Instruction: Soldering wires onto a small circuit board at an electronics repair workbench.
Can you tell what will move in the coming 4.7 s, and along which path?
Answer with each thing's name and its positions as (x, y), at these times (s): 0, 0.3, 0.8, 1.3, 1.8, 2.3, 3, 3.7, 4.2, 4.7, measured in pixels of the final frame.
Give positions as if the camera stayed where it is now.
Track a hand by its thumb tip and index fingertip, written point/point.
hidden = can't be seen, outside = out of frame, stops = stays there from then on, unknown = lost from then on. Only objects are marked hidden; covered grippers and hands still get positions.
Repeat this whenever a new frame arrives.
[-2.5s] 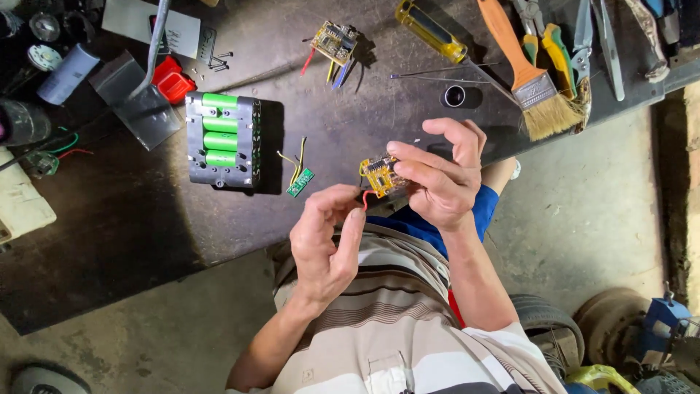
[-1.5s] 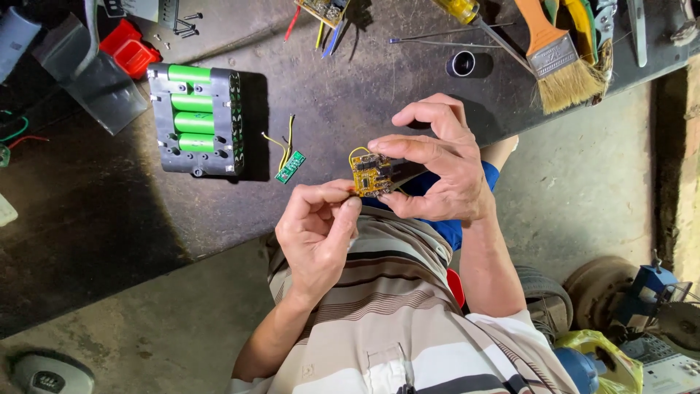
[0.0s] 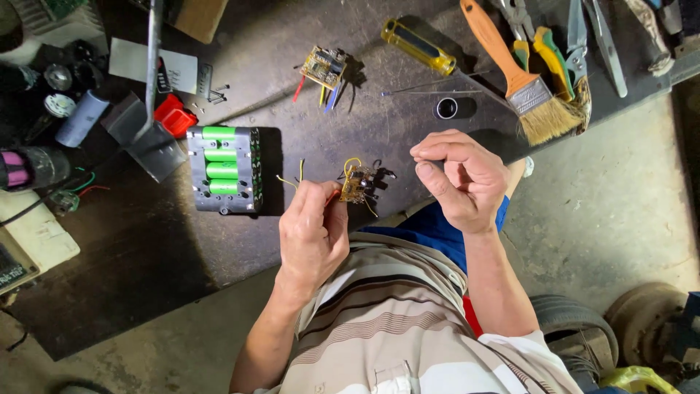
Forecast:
yellow circuit board with connector ports: (359, 184) (361, 184) (351, 179) (352, 186) (340, 192) (340, 192) (337, 189) (342, 188) (347, 187) (351, 184)
blue-handled soldering iron: hidden outside outside outside (125, 13) (156, 8) outside outside (186, 30) (455, 140)
short yellow wire: (370, 207) (371, 209) (362, 208) (364, 215) (352, 219) (351, 218) (348, 216) (355, 217) (364, 213) (378, 204)
left hand: (335, 197)/(341, 194) (339, 201)/(342, 190) (332, 196)/(332, 183) (334, 204)/(333, 192) (325, 206)/(326, 195) (325, 207)/(325, 193) (322, 204)/(323, 194) (325, 203)/(326, 193) (329, 200)/(330, 194) (336, 201)/(336, 198)
right hand: (422, 165)/(422, 156) (422, 73)/(420, 69) outside outside (116, 6)/(130, 9) (146, 6)/outside outside outside (180, 30)/(183, 23) (459, 174)/(476, 136)

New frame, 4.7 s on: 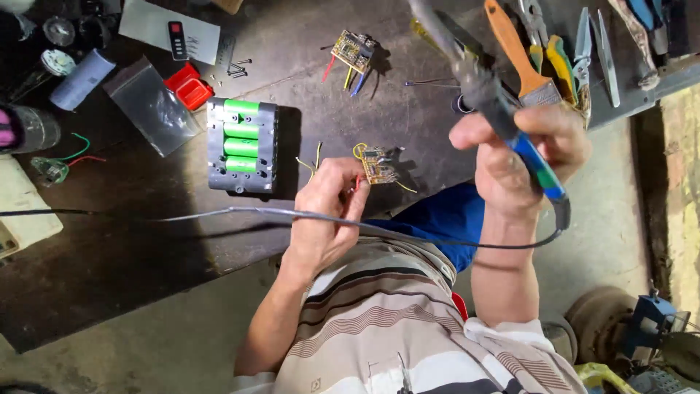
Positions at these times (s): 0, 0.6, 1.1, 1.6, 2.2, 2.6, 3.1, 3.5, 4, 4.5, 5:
yellow circuit board with connector ports: (378, 166) (375, 269) (333, 306) (383, 178) (377, 169) (359, 160) (355, 151) (355, 150) (358, 148) stops
blue-handled soldering iron: (503, 120) (587, 111) (592, 227) (540, 211) (471, 190) (490, 175) (448, 182) (441, 181) (445, 175) stops
short curved yellow wire: hidden hidden hidden hidden (345, 175) (320, 164) (319, 158) stops
short yellow wire: (405, 187) hidden hidden hidden (365, 205) (347, 195) hidden hidden hidden hidden hidden
left hand: (361, 183)/(362, 180) (353, 276)/(356, 283) (286, 314)/(292, 331) (367, 180)/(376, 176) (359, 176)/(368, 171) (340, 163)/(338, 160) (335, 158)/(340, 151) (332, 156)/(336, 149) (335, 153)/(338, 146) stops
right hand: (500, 155)/(519, 120) (626, 171)/(597, 154) (632, 256)/(596, 254) unknown

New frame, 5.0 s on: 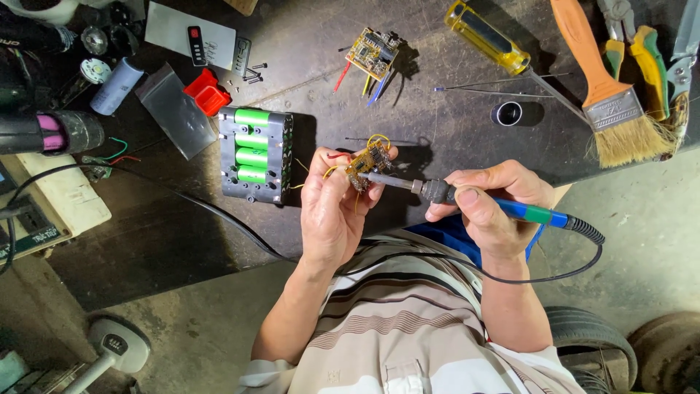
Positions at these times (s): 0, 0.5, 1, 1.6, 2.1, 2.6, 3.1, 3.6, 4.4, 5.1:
yellow circuit board with connector ports: (369, 164) (372, 171) (376, 173) (402, 178) (411, 192) (406, 188) (418, 176) (408, 175) (423, 187) (414, 202)
blue-handled soldering iron: (465, 198) (468, 196) (526, 184) (471, 174) (455, 176) (474, 172) (481, 172) (467, 172) (489, 183) (465, 185)
short curved yellow wire: (332, 169) (332, 167) (328, 163) (357, 168) (361, 170) (357, 169) (342, 167) stops
short yellow wire: hidden hidden hidden (384, 212) (383, 203) (382, 195) (381, 186) (370, 185) (389, 201) (400, 200)
left hand: (345, 166)/(349, 157) (343, 172)/(348, 166) (340, 165)/(345, 169) (363, 178)/(376, 175) (370, 178)/(383, 178) (363, 188)/(371, 143) (359, 232)/(359, 205) (403, 231)/(392, 202) (392, 209)/(404, 186) (385, 198)/(397, 205)
right hand: (459, 195)/(461, 192) (461, 193)/(463, 190) (576, 199)/(536, 188) (425, 209)/(469, 179) (419, 202)/(447, 182) (440, 179)/(467, 173) (445, 174)/(475, 171) (431, 180)/(463, 168) (451, 190)/(490, 197) (404, 227)/(462, 207)

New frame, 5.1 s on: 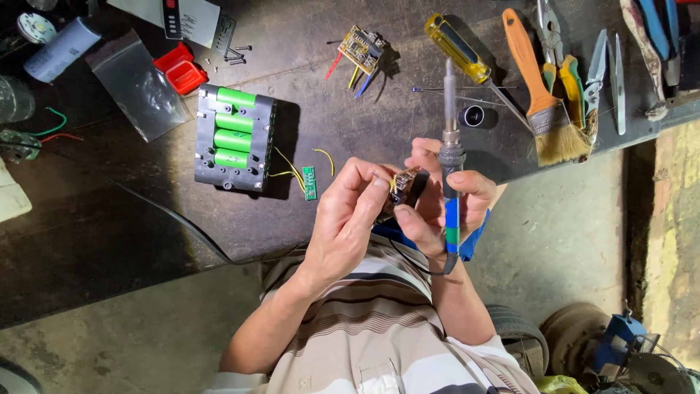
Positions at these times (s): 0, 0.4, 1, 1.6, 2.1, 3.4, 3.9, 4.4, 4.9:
yellow circuit board with connector ports: (406, 186) (387, 192) (385, 200) (382, 203) (358, 182) (362, 174) (363, 175) (360, 173) (385, 174)
blue-handled soldering iron: (452, 170) (436, 184) (421, 195) (428, 187) (449, 210) (432, 219) (434, 220) (446, 221) (448, 174)
short yellow wire: (393, 184) (382, 177) (367, 168) (360, 178) (326, 158) (325, 146) (326, 147) (323, 147) (333, 149)
left hand: (380, 182)/(389, 189) (362, 187)/(375, 173) (369, 185)/(372, 188) (372, 189)/(375, 193) (338, 160)/(345, 163) (341, 160)/(345, 159) (340, 159)/(344, 159) (333, 155)/(340, 155) (354, 155)/(361, 163)
right hand: (394, 211)/(449, 189) (389, 204)/(435, 200) (383, 194)/(406, 208) (395, 203)/(429, 199) (491, 244)/(454, 221) (419, 224)/(428, 220) (417, 225)/(427, 224) (445, 235)/(446, 226) (388, 198)/(423, 192)

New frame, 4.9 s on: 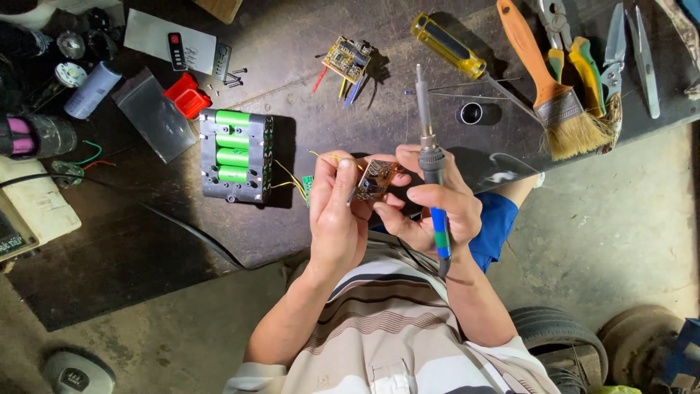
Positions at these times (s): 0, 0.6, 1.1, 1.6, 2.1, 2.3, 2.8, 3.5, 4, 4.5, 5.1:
yellow circuit board with connector ports: (375, 180) (391, 182) (420, 144) (430, 149) stops
yellow circuit board with red, yellow and blue wires: (349, 59) (349, 59) (349, 59) (333, 58) (369, 128) (377, 137) (377, 137) (377, 137) (377, 137) (375, 139) (377, 183)
blue-handled soldering iron: (433, 177) (424, 172) (443, 155) (330, 75) (358, 157) (388, 188) (450, 216) (447, 220) (438, 180) (395, 155) (425, 172)
short curved yellow wire: (321, 160) (321, 160) (321, 160) (321, 160) (321, 160) (321, 160) (321, 160) (340, 171) hidden hidden (328, 217)
short yellow wire: (331, 156) (364, 165) (345, 199) (341, 217) (358, 197) (356, 196) (356, 196) (356, 196) (356, 196) (356, 196) hidden
left hand: (344, 162)/(352, 170) (356, 171)/(362, 172) (340, 202)/(344, 202) (330, 208)/(327, 205) (323, 217)/(329, 200) (311, 201)/(307, 194) (316, 177)/(314, 175) (334, 174)/(337, 170) (341, 178)/(333, 181) (299, 197)/(310, 191) (322, 218)/(329, 209)
right hand: (374, 203)/(407, 197) (378, 198)/(410, 190) (406, 163)/(418, 163) (323, 76)/(313, 85) (350, 155)/(348, 170) (367, 189)/(363, 204) (408, 227)/(421, 234) (408, 227)/(420, 237) (399, 187)/(409, 194) (391, 156)/(375, 168) (392, 194)/(421, 189)

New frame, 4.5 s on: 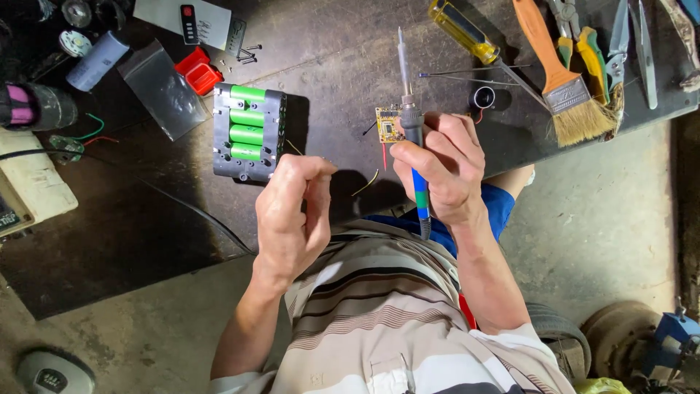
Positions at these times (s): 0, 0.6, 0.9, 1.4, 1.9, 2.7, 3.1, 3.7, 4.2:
yellow circuit board with red, yellow and blue wires: (390, 124) (391, 167) (377, 172) (380, 172) (381, 164) (376, 161) (376, 160) (375, 161) (381, 170)
blue-handled soldering iron: (413, 137) (444, 154) (442, 152) (440, 154) (447, 154) (443, 156) (444, 157) (443, 157) (434, 207)
short curved yellow wire: hidden (346, 197) (349, 195) (354, 190) (360, 186) (368, 170) (368, 171) (372, 173) hidden
left hand: (317, 178)/(331, 171) (344, 196)/(352, 187) (354, 194)/(356, 182) (359, 192)/(359, 180) (349, 185)/(356, 172) (358, 172)/(360, 169) (367, 175)/(366, 171) (368, 178)/(367, 174) (378, 194)/(377, 187)
right hand: (409, 139)/(394, 150) (411, 175)/(439, 171) (411, 174)/(435, 166) (403, 179)/(433, 165) (403, 176)/(442, 168) (395, 176)/(433, 172) (395, 175)/(433, 172) (389, 178)/(428, 175) (388, 202)/(399, 231)

